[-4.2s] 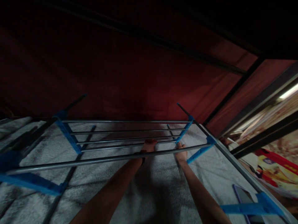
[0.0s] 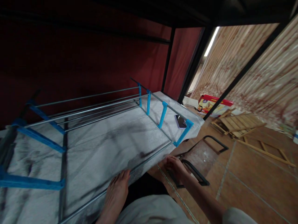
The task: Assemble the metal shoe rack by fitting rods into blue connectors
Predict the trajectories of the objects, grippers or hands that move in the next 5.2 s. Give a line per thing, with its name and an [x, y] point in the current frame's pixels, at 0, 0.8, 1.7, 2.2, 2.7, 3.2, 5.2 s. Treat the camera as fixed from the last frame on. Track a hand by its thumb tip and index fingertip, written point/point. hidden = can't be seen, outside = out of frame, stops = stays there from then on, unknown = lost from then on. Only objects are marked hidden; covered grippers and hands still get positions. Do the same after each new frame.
gray metal rod: [125, 174] [132, 154] [130, 155] [131, 171] [127, 171] [126, 175] [132, 177]
left hand: [126, 176]/[130, 171] [125, 163]/[127, 156] [128, 162]/[130, 154] [132, 171]/[137, 165] [134, 170]/[138, 165] [132, 173]/[138, 167] [136, 178]/[137, 178]
right hand: [167, 158]/[167, 158] [198, 126]/[195, 123] [197, 124]/[190, 122] [177, 139]/[177, 140] [177, 140]/[176, 140] [175, 142]/[176, 142] unknown

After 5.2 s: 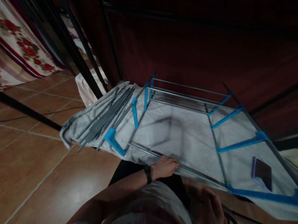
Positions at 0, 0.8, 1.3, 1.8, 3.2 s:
gray metal rod: [173, 164] [177, 168] [179, 168] [179, 173] [180, 173]
left hand: [176, 168]/[176, 169] [170, 180]/[177, 171] [126, 156]/[126, 153] [126, 153]/[128, 149] [127, 155]/[129, 152]

